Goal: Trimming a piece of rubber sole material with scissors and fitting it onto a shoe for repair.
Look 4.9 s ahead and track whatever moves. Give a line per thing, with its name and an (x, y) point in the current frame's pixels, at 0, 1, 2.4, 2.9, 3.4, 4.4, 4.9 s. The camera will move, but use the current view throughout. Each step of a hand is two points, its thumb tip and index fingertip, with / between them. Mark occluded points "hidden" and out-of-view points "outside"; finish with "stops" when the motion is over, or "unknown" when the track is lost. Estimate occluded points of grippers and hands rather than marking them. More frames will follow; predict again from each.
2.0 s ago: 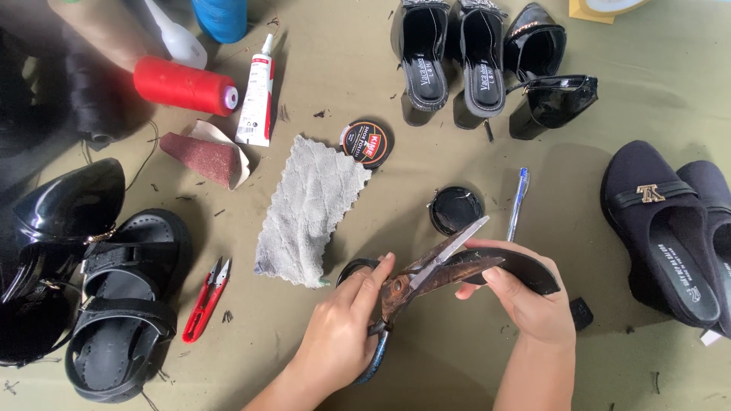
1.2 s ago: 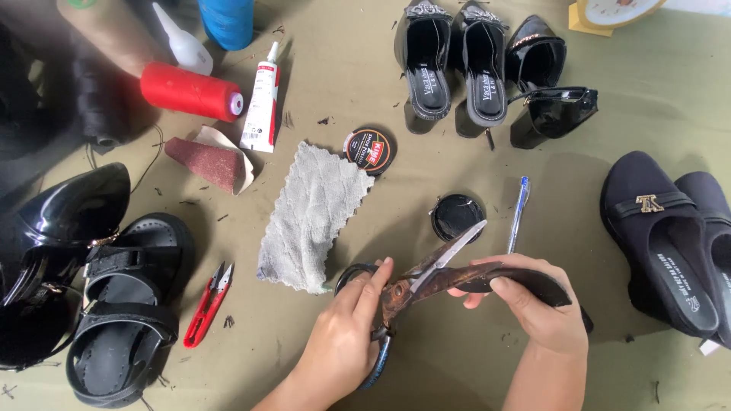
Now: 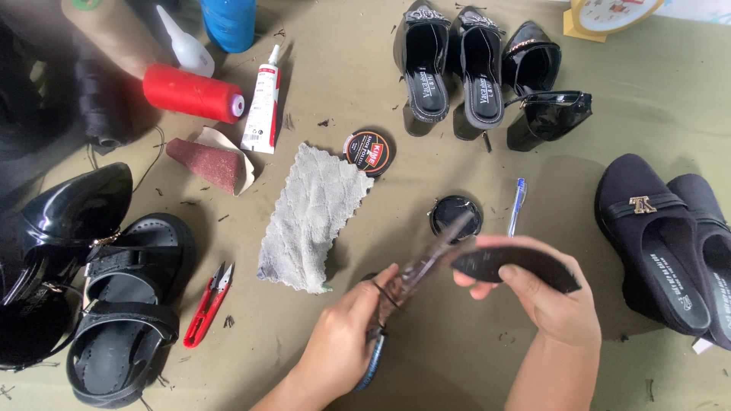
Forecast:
large metal scissors with dark handles: (396, 290) (357, 257) (332, 343) (327, 347) stops
black teardrop-shaped rubber sole piece: (514, 266) (483, 250) (482, 267) (471, 268) (472, 265) (465, 264) (478, 298)
left hand: (363, 326)/(392, 269) (354, 316)/(376, 257) (279, 380)/(302, 337) (172, 354)/(93, 320) (162, 376)/(17, 350) (151, 372)/(14, 369) (383, 367)/(394, 333)
right hand: (506, 272)/(487, 241) (565, 252)/(494, 196) (574, 264)/(497, 199) (561, 267)/(478, 202) (565, 263)/(487, 196) (558, 261)/(476, 203) (521, 279)/(501, 291)

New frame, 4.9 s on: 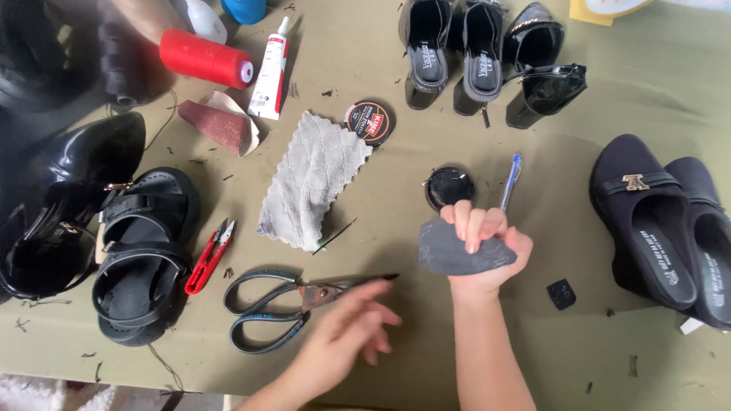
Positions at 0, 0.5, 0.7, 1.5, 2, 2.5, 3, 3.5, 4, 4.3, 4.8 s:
large metal scissors with dark handles: (316, 293) (316, 293) (316, 293) (319, 294) (302, 312) (287, 311) (366, 263) (368, 267) (368, 270) (368, 270) (347, 307)
black teardrop-shaped rubber sole piece: (463, 250) (420, 250) (401, 249) (432, 231) (422, 237) (417, 240) (413, 238) (419, 247) (425, 249) (426, 250) (443, 223)
left hand: (371, 313)/(384, 286) (389, 245)/(379, 266) (360, 238)/(367, 240) (265, 323)/(286, 286) (255, 355)/(259, 298) (267, 358)/(275, 299) (334, 312)/(342, 240) (333, 316)/(347, 245) (322, 315)/(348, 248) (318, 312)/(349, 249) (308, 337)/(330, 281)
right hand: (504, 232)/(484, 242) (473, 245)/(427, 185) (399, 244)/(394, 231) (432, 215)/(443, 222) (431, 212)/(433, 207) (424, 218)/(424, 212) (414, 237)/(414, 229) (410, 245)/(412, 242) (412, 247)/(414, 243) (412, 243)/(414, 243) (470, 205)/(472, 205)

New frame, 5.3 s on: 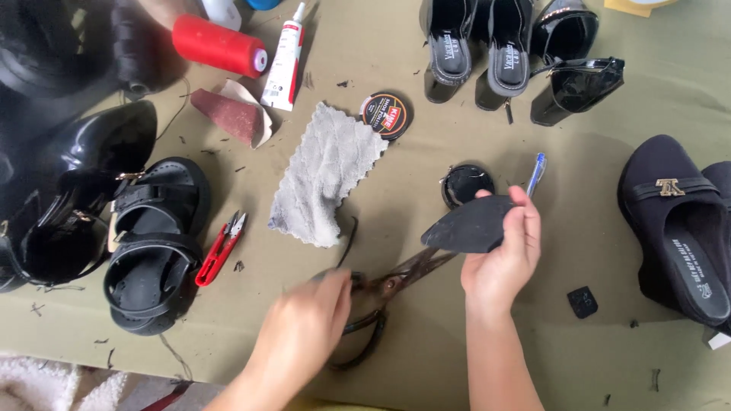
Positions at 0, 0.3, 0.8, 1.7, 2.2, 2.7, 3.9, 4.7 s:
large metal scissors with dark handles: (386, 287) (386, 287) (386, 287) (386, 287) (379, 282) (334, 254) (346, 247) (346, 247)
black teardrop-shaped rubber sole piece: (468, 227) (441, 234) (433, 239) (443, 290) (405, 338) (367, 287) hidden hidden
black patent pointed shoe with ankle strap: (85, 188) (85, 188) (85, 188) (94, 183) (108, 171) outside (414, 289) (414, 290)
left hand: (341, 290)/(339, 295) (336, 261)/(337, 274) (212, 269)/(201, 249) (41, 251)/(5, 219) (87, 217)/(59, 200) (36, 284)/(69, 250) (424, 325)/(419, 358) (459, 294)/(467, 283)
right hand: (520, 207)/(513, 193) (481, 206)/(471, 193) (466, 206)/(456, 193) (437, 246)/(425, 242) (387, 288)/(375, 265) (359, 243)/(348, 221) (506, 234)/(433, 188) (465, 230)/(409, 226)

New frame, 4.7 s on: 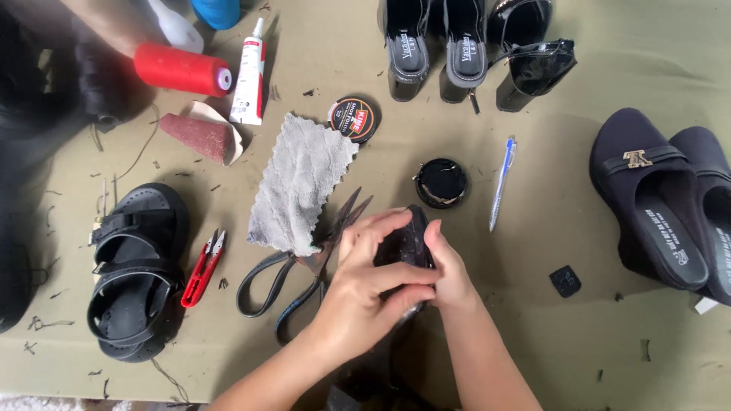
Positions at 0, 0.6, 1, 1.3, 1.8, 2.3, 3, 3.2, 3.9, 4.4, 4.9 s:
black teardrop-shaped rubber sole piece: hidden hidden hidden hidden hidden hidden hidden hidden (459, 206) (386, 269) (401, 304)
black patent pointed shoe with ankle strap: (400, 285) (394, 292) (397, 290) (398, 290) (396, 288) (395, 289) (394, 292) (391, 293) (389, 286) (387, 296) (395, 306)
left hand: (430, 285)/(436, 272) (399, 274)/(405, 270) (409, 276)/(410, 271) (403, 263)/(399, 270) (399, 273)/(405, 271) (389, 267)/(387, 276) unknown
right hand: (437, 221)/(384, 223) (443, 231)/(387, 233) (437, 233)/(385, 237) (434, 233)/(382, 236) (429, 234)/(382, 237) (425, 235)/(380, 234) (429, 228)/(382, 235) (423, 229)/(376, 233) (498, 199)/(492, 173) (481, 248)/(419, 237) (444, 232)/(391, 217)

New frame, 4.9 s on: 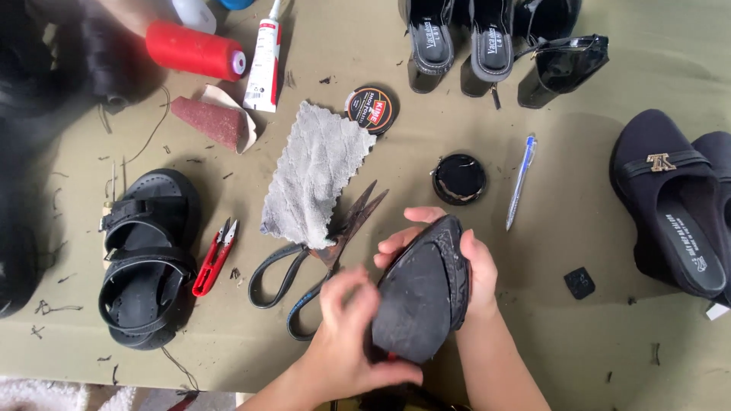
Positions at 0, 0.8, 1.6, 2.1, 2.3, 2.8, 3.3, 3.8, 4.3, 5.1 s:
black teardrop-shaped rubber sole piece: (413, 306) (439, 300) (432, 298) (398, 270) (383, 259) (388, 255) (439, 302) (435, 290) (437, 291) (440, 297)
black patent pointed shoe with ankle strap: (411, 311) (426, 321) (421, 318) (416, 310) (413, 308) (413, 308) (425, 313) stops
left hand: (420, 384)/(376, 292) (437, 368)/(442, 329) (421, 363)/(391, 288) (357, 301)/(361, 274) (346, 281)/(341, 243) (362, 296)/(341, 242) (435, 371)/(466, 349) (453, 360)/(453, 325) (455, 356)/(458, 323) (433, 358)/(432, 325)
right hand: (465, 235)/(408, 217) (479, 258)/(421, 266) (464, 248)/(431, 253) (468, 236)/(418, 243) (465, 235)/(418, 237) (462, 235)/(413, 233) (472, 238)/(421, 245) (462, 247)/(423, 248) (464, 256)/(425, 250) (471, 263)/(432, 246)

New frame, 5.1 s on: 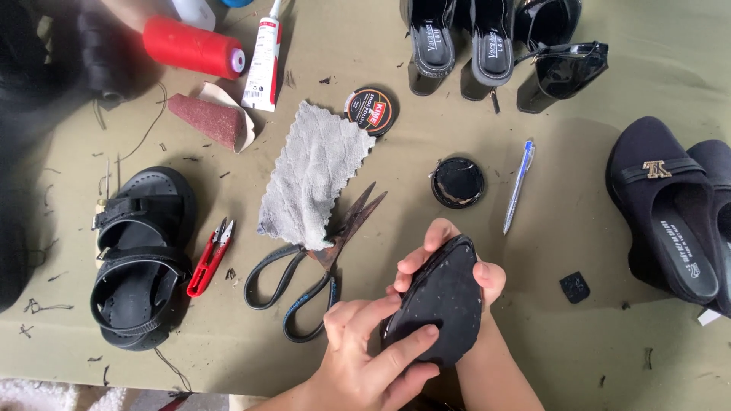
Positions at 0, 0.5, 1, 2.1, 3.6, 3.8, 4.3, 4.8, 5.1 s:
black teardrop-shaped rubber sole piece: (441, 304) (447, 314) (417, 293) (434, 306) (416, 293) (415, 293) (417, 292) (427, 325) (429, 346)
black patent pointed shoe with ankle strap: (429, 320) (437, 328) (410, 311) (426, 322) (408, 315) (406, 314) (407, 314) (419, 338) (423, 354)
left hand: (434, 366)/(432, 332) (445, 399)/(434, 341) (453, 388)/(445, 306) (444, 382)/(460, 322) (410, 331)/(397, 271) (404, 324)/(398, 271) (361, 287)/(398, 265) (420, 371)/(412, 284) (419, 389)/(421, 291)
right hand: (472, 269)/(433, 252) (477, 281)/(438, 275) (490, 247)/(395, 236) (472, 270)/(430, 260) (440, 249)/(412, 242) (438, 247)/(410, 240) (438, 249)/(413, 242) (455, 293)/(419, 280) (459, 325)/(431, 304)

